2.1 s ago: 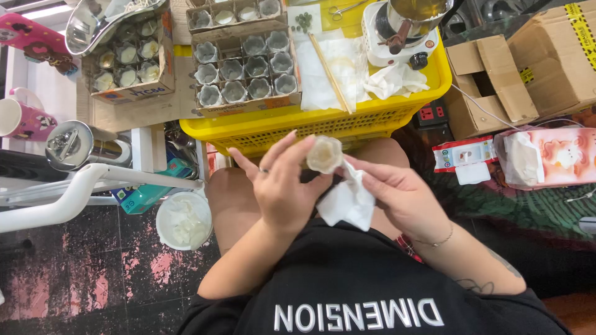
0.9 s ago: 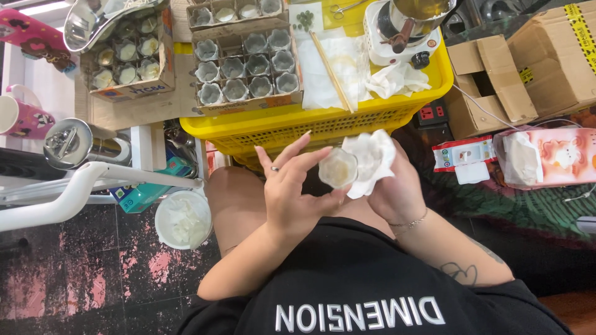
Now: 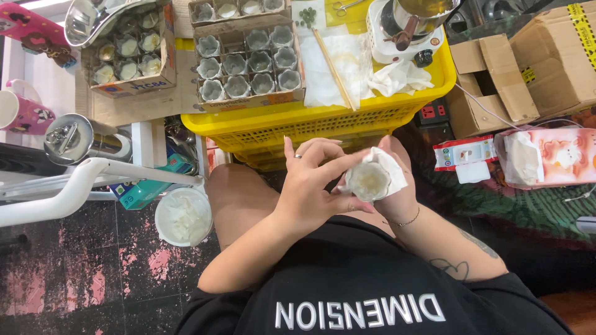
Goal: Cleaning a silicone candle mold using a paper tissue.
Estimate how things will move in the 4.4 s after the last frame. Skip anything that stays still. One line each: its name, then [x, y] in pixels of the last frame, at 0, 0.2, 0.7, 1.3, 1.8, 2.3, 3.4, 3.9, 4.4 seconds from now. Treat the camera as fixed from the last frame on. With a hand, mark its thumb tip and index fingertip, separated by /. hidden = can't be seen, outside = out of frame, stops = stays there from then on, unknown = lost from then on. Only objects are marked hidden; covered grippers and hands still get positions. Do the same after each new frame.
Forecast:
translucent flower-shaped candle mold: [368, 181] [367, 182] [326, 151] [229, 22] [234, 33] [230, 39] stops
crumpled white paper tissue: [389, 170] [389, 171] [373, 181] [403, 169] [399, 166] [389, 169] [396, 176] stops
left hand: [368, 213]/[366, 157] [372, 211]/[367, 161] [334, 170]/[318, 134] [241, 45]/[222, 26] [248, 52]/[224, 35] [213, 90]/[195, 81] [227, 103]/[203, 91] [222, 105]/[200, 92] [216, 100]/[193, 84]
right hand: [390, 142]/[354, 160] [383, 145]/[361, 158] [380, 148]/[363, 166] [409, 143]/[385, 160] [404, 139]/[383, 155] [393, 141]/[375, 155] [401, 147]/[379, 165] stops

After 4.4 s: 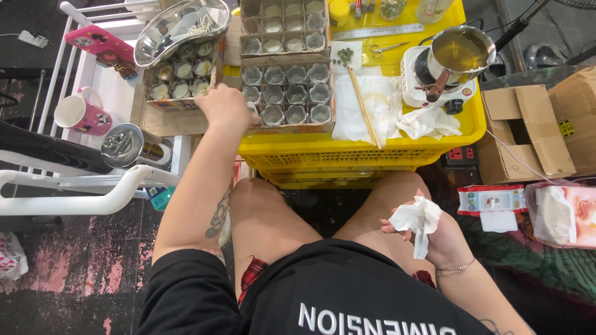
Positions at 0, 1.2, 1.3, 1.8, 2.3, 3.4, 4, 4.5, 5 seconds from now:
translucent flower-shaped candle mold: [250, 112] [344, 189] [344, 192] [344, 208] [345, 209] [347, 210] [346, 211] [347, 201] [345, 201]
crumpled white paper tissue: [416, 220] [408, 223] [407, 225] [401, 256] [401, 266] [418, 241] [413, 258] [422, 248] [407, 260]
left hand: [251, 122]/[232, 106] [349, 211]/[338, 154] [349, 212]/[339, 163] [349, 220]/[342, 185] [350, 218]/[342, 185] [345, 223]/[338, 196] [343, 225]/[339, 197] [350, 213]/[335, 191] [349, 213]/[337, 189]
right hand: [426, 193]/[400, 209] [429, 176]/[408, 229] [429, 178]/[407, 231] [421, 238]/[400, 261] [429, 246]/[395, 272] [447, 200]/[414, 250] [449, 231]/[409, 265] [453, 208]/[419, 257] [437, 230]/[400, 267]

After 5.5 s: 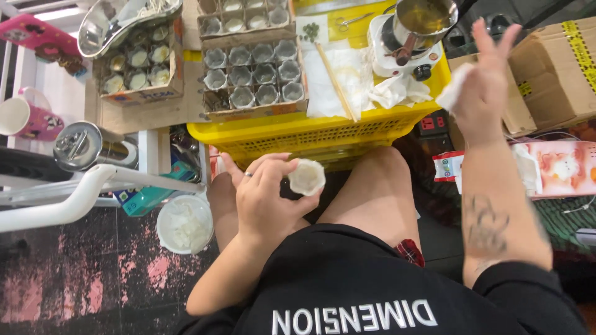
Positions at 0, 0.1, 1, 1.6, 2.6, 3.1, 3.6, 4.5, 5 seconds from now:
translucent flower-shaped candle mold: [306, 177] [303, 177] [304, 171] [305, 172] [332, 184] [312, 175] [316, 173] [317, 169] [319, 167]
crumpled white paper tissue: [453, 89] [440, 81] [423, 93] [425, 95] [418, 214] [366, 251] [352, 255] [396, 223] [399, 216]
left hand: [317, 190]/[293, 168] [314, 189]/[289, 169] [318, 184]/[290, 163] [319, 185]/[291, 163] [345, 204]/[324, 165] [330, 193]/[297, 158] [325, 182]/[301, 157] [320, 179]/[307, 157] [322, 179]/[309, 156]
right hand: [481, 72]/[461, 67] [456, 56]/[448, 74] [422, 76]/[429, 83] [426, 81]/[436, 90] [446, 169]/[420, 223] [383, 231]/[367, 254] [359, 238]/[356, 258] [403, 177]/[407, 229] [400, 167]/[409, 222]

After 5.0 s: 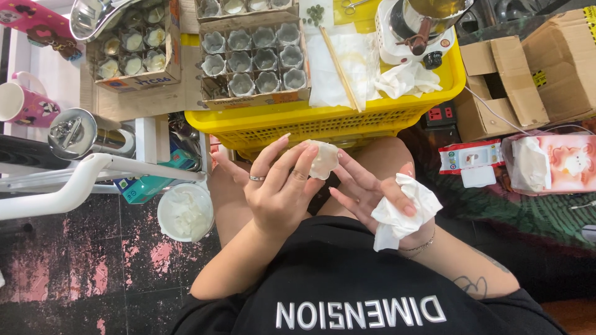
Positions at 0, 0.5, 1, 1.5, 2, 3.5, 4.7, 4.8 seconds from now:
translucent flower-shaped candle mold: [322, 159] [323, 158] [309, 152] [304, 145] [305, 144] [309, 147] [318, 173] [317, 175]
crumpled white paper tissue: [404, 211] [437, 188] [443, 66] [427, 79] [433, 81] [508, 124] [401, 224] [392, 230]
left hand: [325, 172]/[312, 147] [328, 171]/[311, 144] [315, 165]/[298, 139] [311, 158]/[292, 134] [313, 157]/[292, 130] [318, 160]/[295, 130] [324, 192]/[316, 151] [322, 189]/[315, 155]
right hand: [407, 161]/[415, 217] [445, 140]/[440, 194] [451, 40]/[443, 47] [430, 64]/[444, 61] [434, 67]/[449, 73] [548, 74]/[515, 133] [418, 171]/[407, 231] [410, 191]/[394, 237]

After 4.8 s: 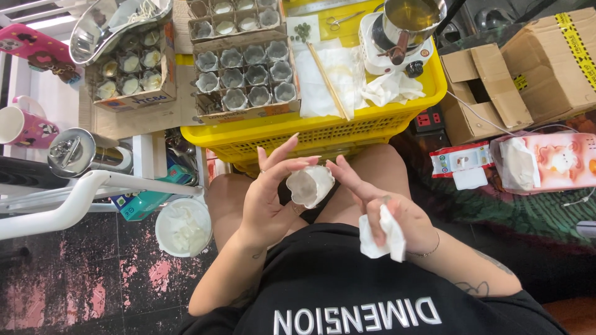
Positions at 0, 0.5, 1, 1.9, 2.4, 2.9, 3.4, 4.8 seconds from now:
translucent flower-shaped candle mold: [309, 185] [322, 186] [332, 189] [319, 174] [305, 169] [304, 163] stops
crumpled white paper tissue: [383, 234] [374, 232] [377, 228] [385, 214] [429, 83] [405, 90] [407, 94] [436, 68]
left hand: [315, 198]/[306, 165] [318, 192]/[320, 170] [317, 193]/[331, 170] [311, 184]/[314, 158] [305, 184]/[296, 155] [308, 179]/[296, 150] stops
right hand: [397, 197]/[385, 241] [386, 202]/[382, 238] [382, 188]/[377, 230] [398, 165]/[387, 209] [440, 55]/[439, 23] [402, 74]/[416, 84] [409, 81]/[425, 87] [464, 28]/[437, 23]

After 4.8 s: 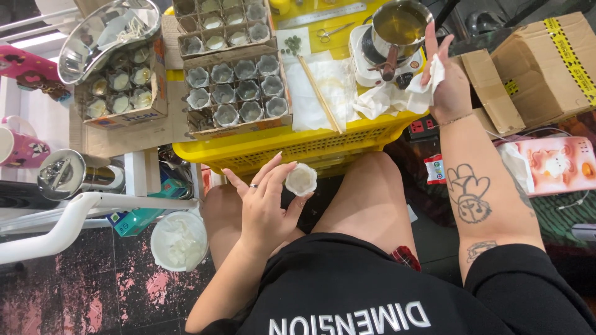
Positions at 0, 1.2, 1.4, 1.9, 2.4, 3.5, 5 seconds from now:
translucent flower-shaped candle mold: [301, 180] [329, 210] [334, 209] [334, 211] [324, 191] [317, 173] [316, 191]
crumpled white paper tissue: [427, 80] [409, 230] [395, 239] [385, 238] [394, 200] [331, 252] [406, 100]
left hand: [307, 194]/[291, 168] [333, 225]/[320, 189] [331, 223]/[325, 192] [335, 229]/[321, 193] [333, 213]/[319, 175] [333, 180]/[309, 163] [327, 206]/[305, 178]
right hand: [454, 41]/[426, 36] [423, 189]/[409, 237] [404, 203]/[397, 246] [391, 208]/[390, 249] [415, 155]/[397, 190] [334, 252]/[341, 246] [407, 93]/[421, 92]

